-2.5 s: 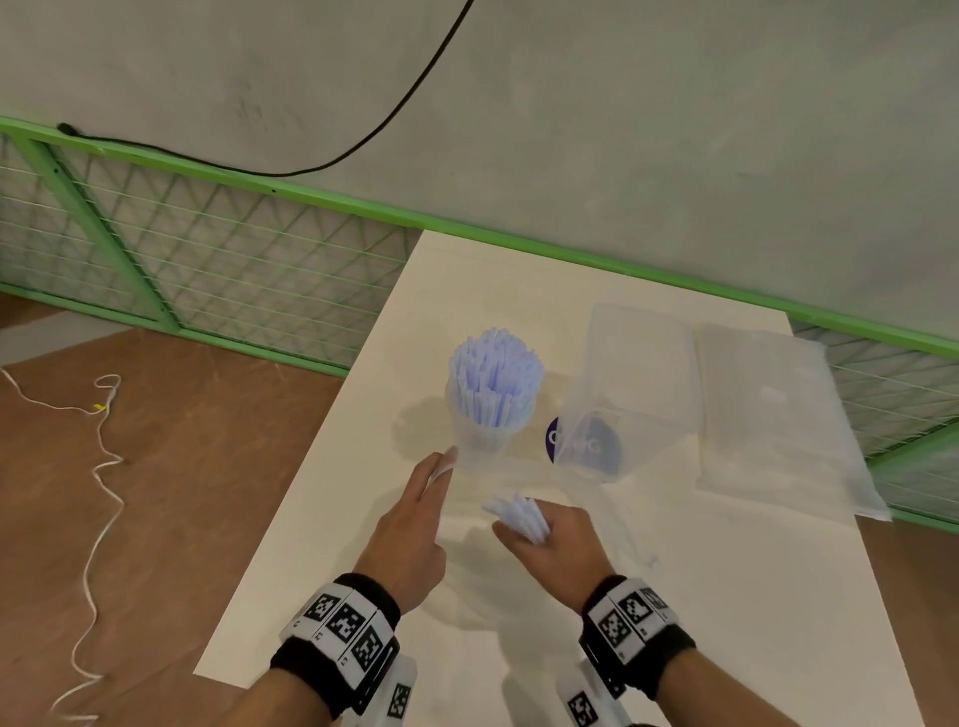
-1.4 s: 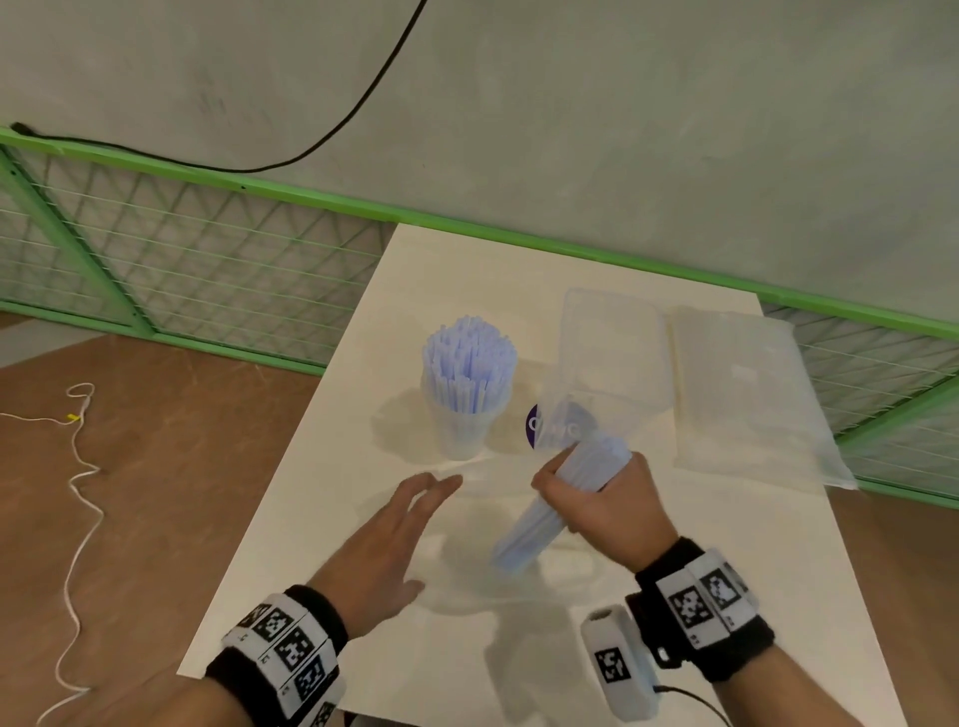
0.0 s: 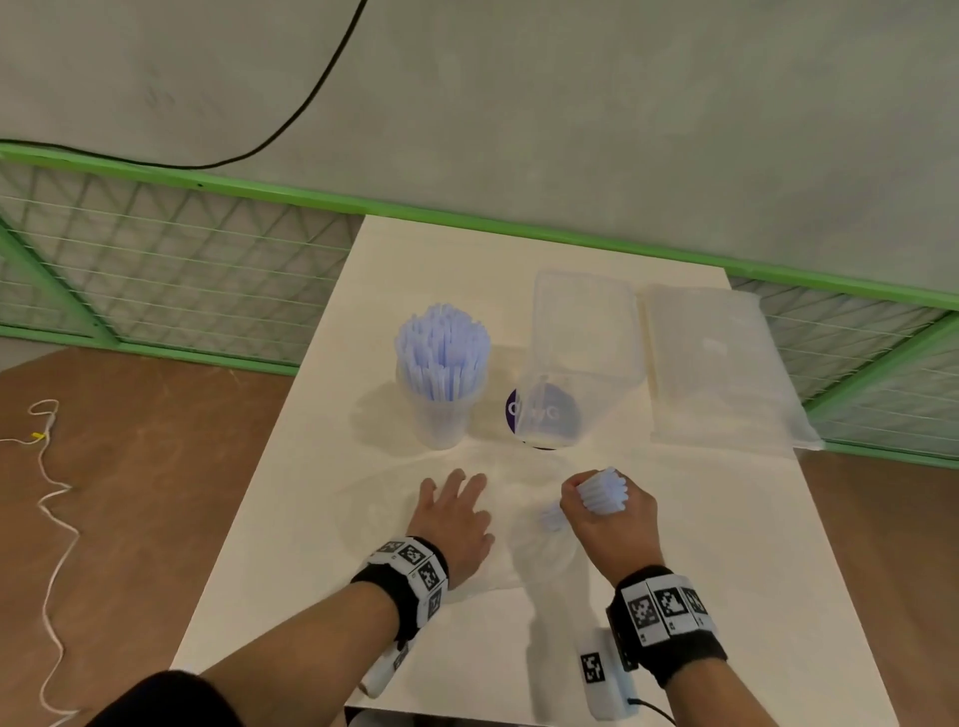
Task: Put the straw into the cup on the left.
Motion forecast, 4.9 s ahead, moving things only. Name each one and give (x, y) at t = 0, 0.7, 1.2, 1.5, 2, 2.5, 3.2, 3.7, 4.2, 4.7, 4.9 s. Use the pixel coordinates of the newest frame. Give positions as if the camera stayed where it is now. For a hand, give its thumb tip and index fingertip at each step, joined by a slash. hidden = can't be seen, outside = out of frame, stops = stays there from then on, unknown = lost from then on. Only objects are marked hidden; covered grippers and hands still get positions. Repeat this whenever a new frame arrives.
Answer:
bundle of blue straws: (587, 499) (565, 468) (571, 365) (505, 315) (462, 329) (447, 340) hidden hidden hidden hidden hidden
left hand: (489, 533)/(479, 521) (494, 535)/(505, 498) (458, 384)/(466, 315) (458, 350)/(476, 325) (437, 314)/(463, 305) (454, 354)/(447, 289) (454, 347)/(463, 313) (463, 365)/(471, 331) (438, 381)/(452, 351) (444, 371)/(458, 359) (444, 377)/(457, 368)
right hand: (570, 491)/(573, 505) (543, 461)/(555, 482) (540, 353)/(543, 360) (479, 310)/(484, 311) (435, 339)/(445, 332) (441, 357)/(448, 271) (476, 364)/(473, 340) (475, 385)/(482, 318) (493, 395)/(469, 342) (469, 355)/(462, 340) (467, 345)/(463, 336)

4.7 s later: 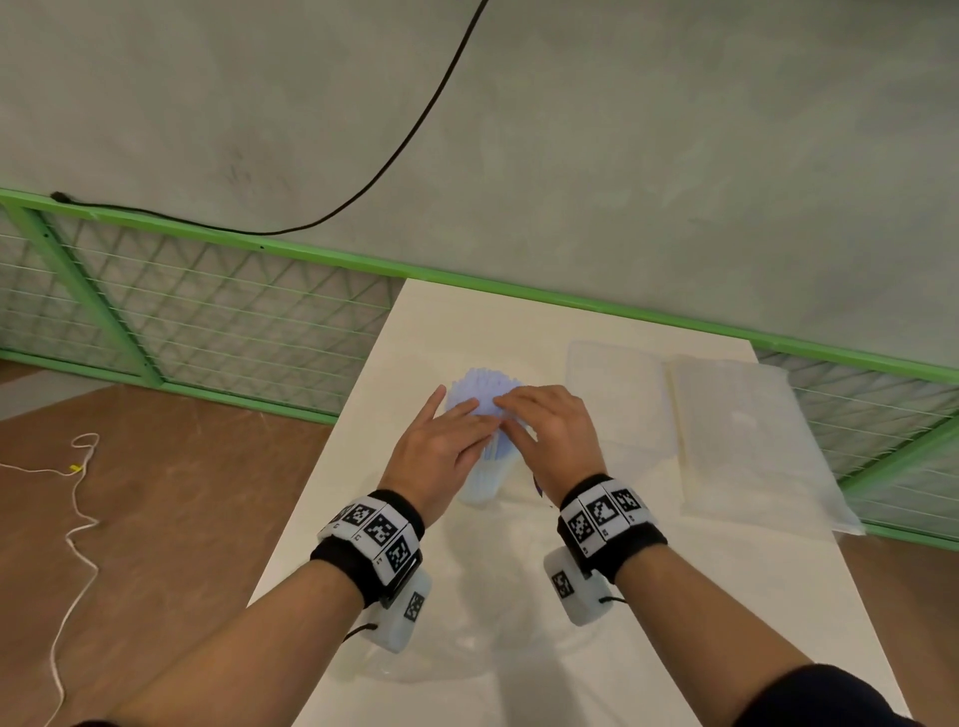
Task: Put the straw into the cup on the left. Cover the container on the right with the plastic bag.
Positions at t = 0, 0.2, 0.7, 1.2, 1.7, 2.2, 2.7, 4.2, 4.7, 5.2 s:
empty clear plastic bag: (477, 612) (477, 612) (477, 612) (477, 612) (477, 612) (477, 612) (477, 612) (477, 612) (561, 611) (649, 611)
left hand: (480, 434)/(495, 423) (481, 440)/(492, 431) (467, 442)/(473, 406) (467, 467)/(489, 423) (472, 414)/(485, 388) (447, 387)/(446, 355) unknown
right hand: (504, 419)/(498, 405) (504, 410)/(500, 400) (516, 454)/(498, 416) (533, 498)/(512, 432) (486, 421)/(491, 385) (477, 393)/(488, 361) unknown

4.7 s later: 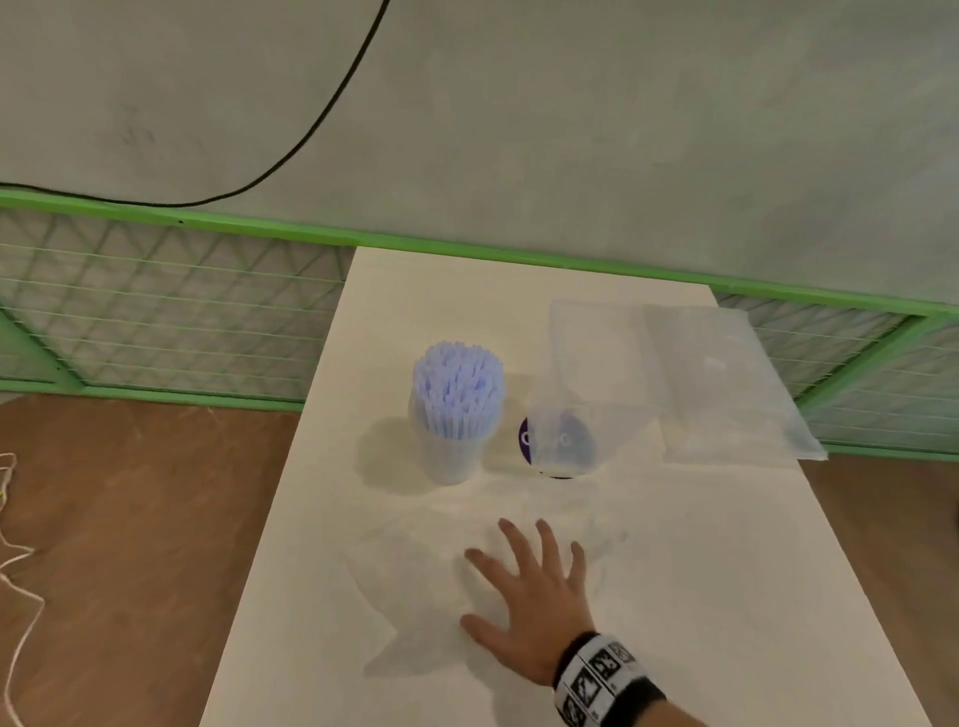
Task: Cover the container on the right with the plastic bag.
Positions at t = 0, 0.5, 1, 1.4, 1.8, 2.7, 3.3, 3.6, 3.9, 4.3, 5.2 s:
empty clear plastic bag: (566, 577) (654, 565) (746, 552) stops
plastic bag of clear straws: (722, 384) (722, 384) (722, 384) (722, 384) hidden hidden hidden hidden (680, 492) (701, 499) (701, 480)

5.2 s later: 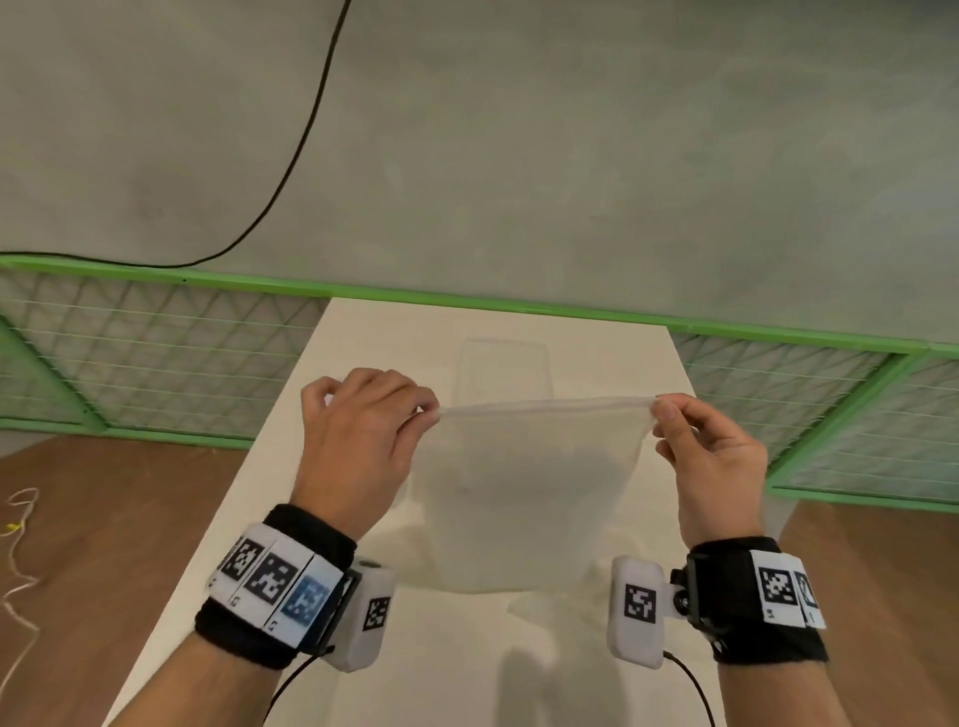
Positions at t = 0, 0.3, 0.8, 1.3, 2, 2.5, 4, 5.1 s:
plastic bag of clear straws: (527, 492) (522, 491) (532, 506) (524, 501) (527, 527) (525, 522) (508, 515) (515, 540)
left hand: (432, 408)/(434, 417) (401, 408)/(404, 412) (483, 432)/(445, 487) (471, 475)/(498, 414) (457, 484)/(497, 486) (444, 503)/(464, 502) (486, 552)/(478, 542) (482, 610)/(478, 483)
right hand: (661, 406)/(659, 402) (669, 410)/(666, 403) (602, 415)/(600, 475) (590, 502)/(539, 435) (551, 474)/(541, 479) (631, 520)/(576, 489) (549, 570)/(552, 531) (538, 617)/(545, 502)

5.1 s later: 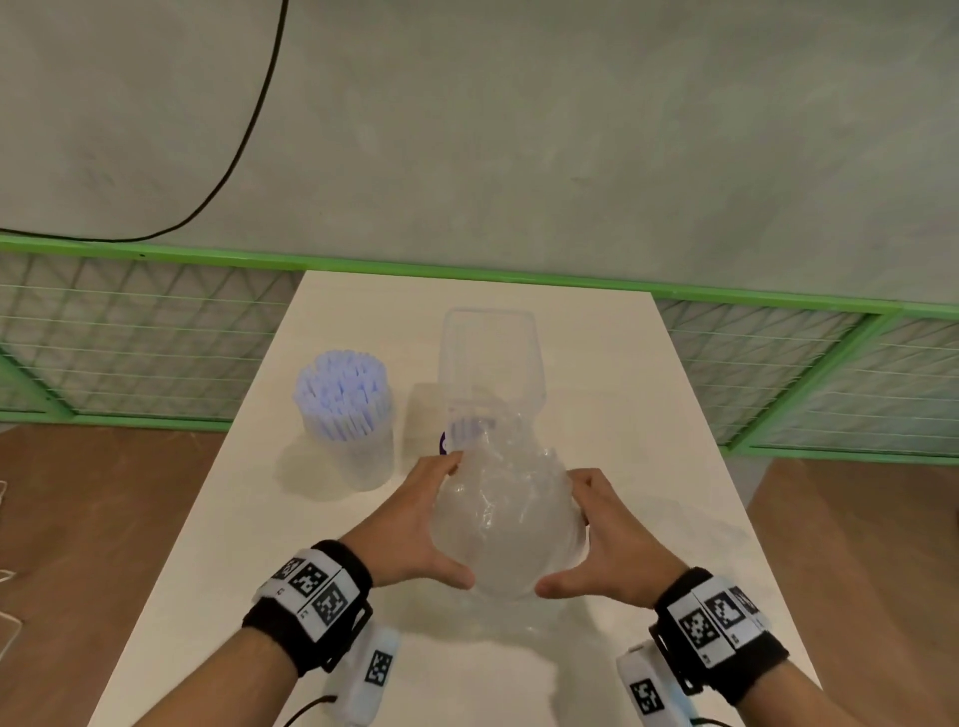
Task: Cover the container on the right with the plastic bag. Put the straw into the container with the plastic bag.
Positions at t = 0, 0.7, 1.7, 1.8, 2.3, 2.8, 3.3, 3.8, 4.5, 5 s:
plastic bag of clear straws: (508, 513) (507, 529) (444, 484) (445, 483) (439, 501) (430, 500) stops
small bunch of clear straws: hidden hidden hidden hidden hidden hidden hidden hidden (475, 434) (491, 402)
left hand: (478, 583)/(469, 458) (498, 619)/(465, 492) (440, 557)/(403, 487) (436, 558)/(401, 488) (431, 561)/(396, 486) (435, 559)/(401, 517) (434, 555)/(400, 515) (431, 559)/(396, 510) (425, 559)/(394, 505) (425, 557)/(391, 500)
right hand: (534, 587)/(538, 473) (507, 624)/(525, 492) (431, 564)/(473, 492) (430, 569)/(472, 494) (484, 546)/(508, 458) (486, 523)/(484, 463) (484, 482)/(480, 450) (479, 461)/(467, 427) (468, 414)/(467, 404) (463, 377)/(477, 350)

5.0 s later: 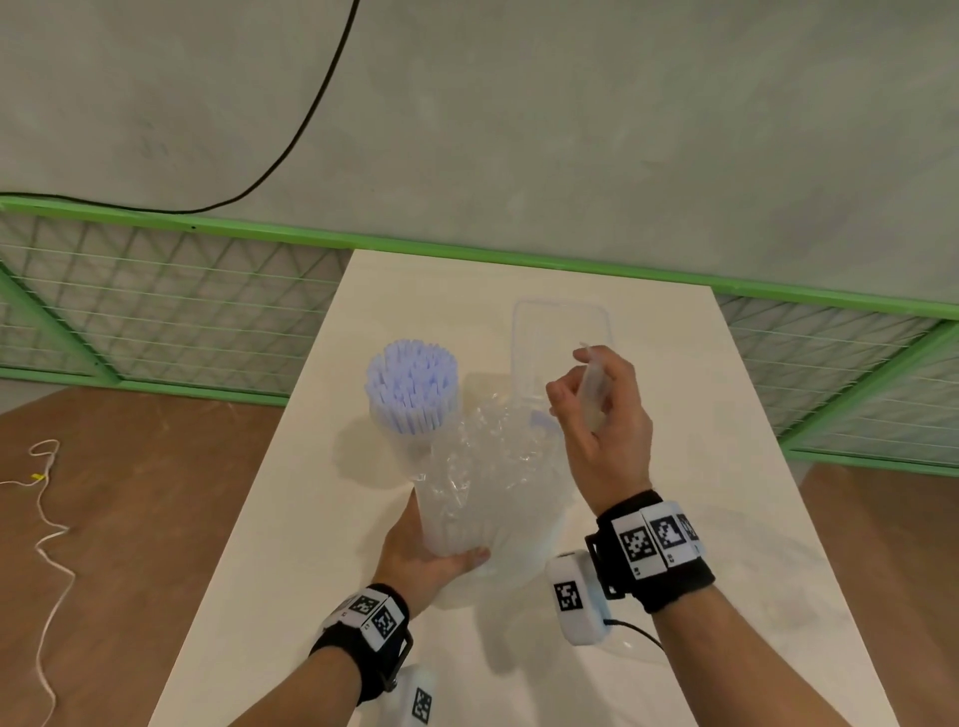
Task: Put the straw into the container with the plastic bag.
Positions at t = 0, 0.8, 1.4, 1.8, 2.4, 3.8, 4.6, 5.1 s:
small bunch of clear straws: (584, 408) (642, 264) (558, 377) hidden hidden hidden hidden hidden
bunch of clear straws: hidden hidden hidden hidden hidden (540, 419) (680, 291) (561, 376)
right hand: (554, 379)/(575, 352) (670, 179)/(687, 152) (590, 329)/(557, 304) (556, 473)/(531, 428) (533, 462)/(534, 441) (523, 407)/(515, 381) (769, 155)/(794, 133) (562, 308)/(555, 280)

